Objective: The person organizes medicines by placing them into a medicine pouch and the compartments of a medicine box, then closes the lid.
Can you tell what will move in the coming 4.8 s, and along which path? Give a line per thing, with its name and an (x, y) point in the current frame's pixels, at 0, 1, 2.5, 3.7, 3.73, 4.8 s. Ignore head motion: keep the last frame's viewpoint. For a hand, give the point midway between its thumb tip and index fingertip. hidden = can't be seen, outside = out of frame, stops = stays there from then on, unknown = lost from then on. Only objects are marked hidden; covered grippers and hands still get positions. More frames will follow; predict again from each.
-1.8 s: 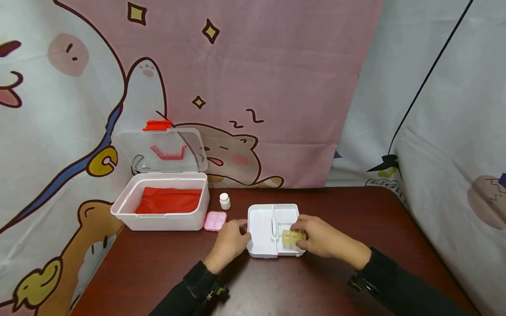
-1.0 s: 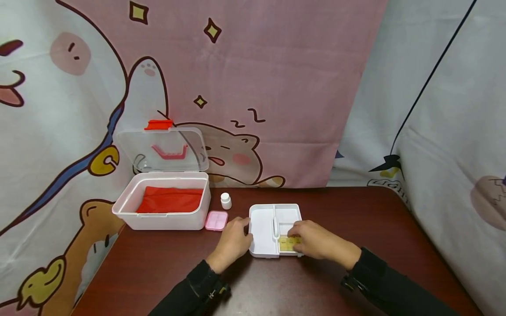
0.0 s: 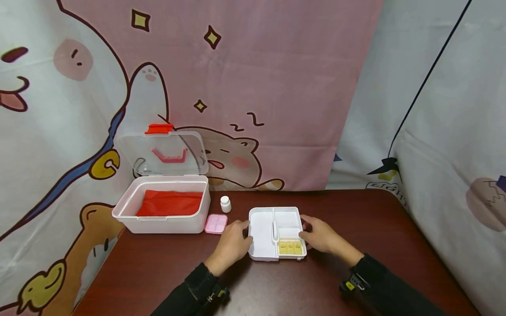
small white medicine bottle: (225, 205) (225, 205) (249, 198) (290, 214) stops
left hand: (252, 231) (240, 212) (252, 199) (294, 216) (294, 216) (242, 215)

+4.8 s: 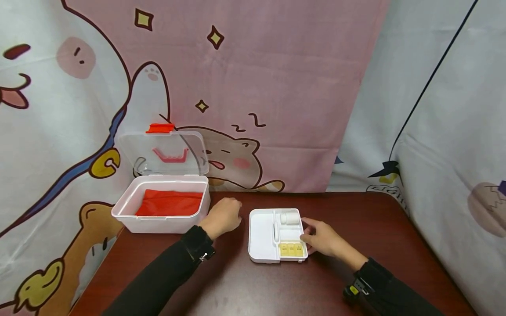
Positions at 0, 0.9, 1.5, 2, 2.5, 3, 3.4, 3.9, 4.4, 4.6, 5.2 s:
yellow pill case: (291, 250) (291, 250) (291, 250) (291, 250) (291, 250) (291, 250) (291, 250) (291, 250) (291, 250) (291, 249) (264, 233)
small white medicine bottle: (289, 219) (289, 219) (289, 219) (289, 219) (289, 219) (289, 219) (289, 219) (289, 219) (289, 219) (289, 217) (266, 201)
pink square pill case: hidden (223, 226) (235, 220) (258, 228) (265, 238) (264, 242) (262, 242) (261, 243) (261, 243) (260, 242) (231, 226)
white compartment tray: (277, 235) (277, 235) (277, 235) (277, 235) (277, 235) (277, 235) (277, 235) (277, 235) (278, 235) (276, 234) (249, 217)
left hand: (242, 216) (222, 229) (239, 222) (262, 232) (269, 245) (269, 246) (269, 234) (253, 226) (254, 232) (253, 230) (222, 211)
right hand: (303, 230) (303, 231) (303, 230) (302, 230) (302, 230) (302, 230) (303, 230) (304, 231) (304, 234) (304, 233) (277, 214)

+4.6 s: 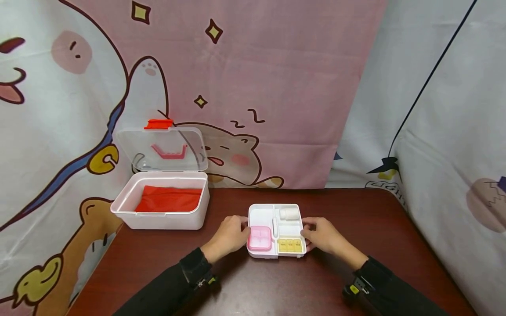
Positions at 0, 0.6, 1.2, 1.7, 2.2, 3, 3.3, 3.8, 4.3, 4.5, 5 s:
yellow pill case: (290, 245) (263, 229) (215, 209) (178, 203) (161, 202) (156, 201) stops
small white medicine bottle: (289, 213) (265, 198) (223, 181) (190, 176) (174, 176) (170, 178) (169, 177) (169, 177) (170, 178) (169, 176) (167, 174)
pink square pill case: (259, 238) (230, 222) (183, 206) (151, 197) (136, 197) (132, 197) (131, 196) stops
white compartment tray: (275, 230) (248, 213) (203, 196) (169, 189) (154, 189) (150, 190) stops
left hand: (252, 226) (221, 207) (178, 194) (142, 185) (130, 186) (125, 188) (123, 187) (121, 190) (121, 189) stops
right hand: (303, 229) (276, 210) (230, 196) (195, 191) (177, 193) (173, 192) (172, 192) (172, 189) (172, 190) (170, 189) (169, 186)

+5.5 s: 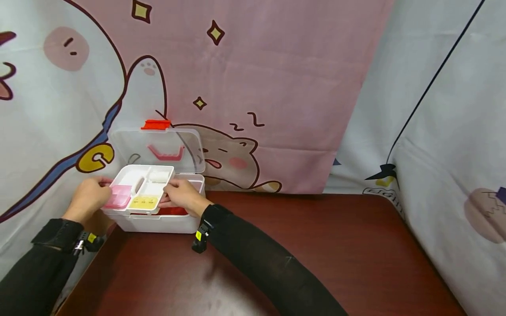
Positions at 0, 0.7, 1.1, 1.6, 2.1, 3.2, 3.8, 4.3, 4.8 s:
yellow pill case: (144, 203) (146, 201) (147, 203) (148, 205) (148, 205) (147, 207) (148, 207) (155, 210) (190, 224)
small white medicine bottle: (159, 175) (162, 174) (163, 178) (162, 178) (162, 181) (162, 183) (162, 183) (169, 186) (199, 195)
pink square pill case: (119, 197) (120, 195) (122, 197) (123, 198) (123, 201) (121, 203) (121, 203) (128, 207) (161, 221)
white compartment tray: (138, 189) (140, 188) (142, 190) (141, 191) (142, 194) (141, 194) (140, 194) (148, 198) (180, 210)
white medicine box with clear lid and red latch: (157, 205) (157, 205) (157, 205) (157, 205) (157, 205) (157, 205) (156, 204) (163, 207) (195, 217)
left hand: (107, 188) (110, 186) (113, 189) (113, 189) (114, 193) (118, 183) (128, 168) (131, 170) (157, 178)
right hand: (162, 187) (164, 186) (166, 192) (167, 192) (167, 196) (199, 177) (204, 175) (213, 177) (241, 184)

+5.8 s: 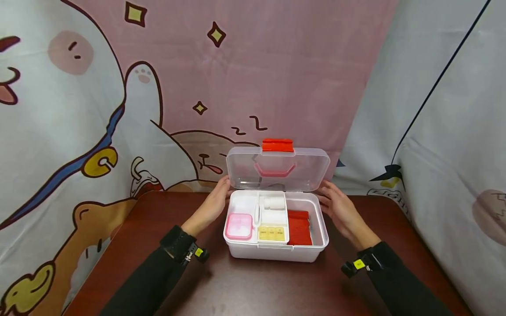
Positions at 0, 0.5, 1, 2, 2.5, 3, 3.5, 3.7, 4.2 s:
left hand: (233, 179) (231, 171) (233, 169) (233, 193) (234, 201) (233, 209) (234, 211) (233, 209) (247, 212)
right hand: (326, 184) (322, 171) (326, 170) (327, 195) (327, 203) (330, 218) (321, 221) (319, 219) (311, 208)

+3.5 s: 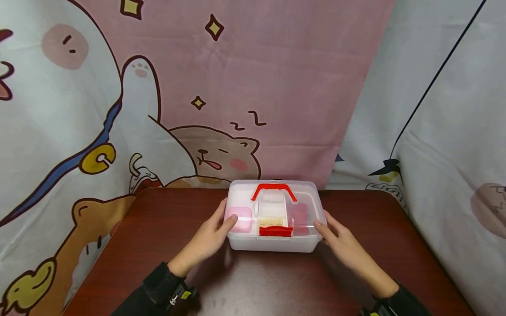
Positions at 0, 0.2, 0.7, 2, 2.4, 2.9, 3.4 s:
left hand: (234, 207) (232, 205) (247, 207) (265, 220) (268, 224) stops
right hand: (320, 216) (318, 214) (311, 203) (285, 223) stops

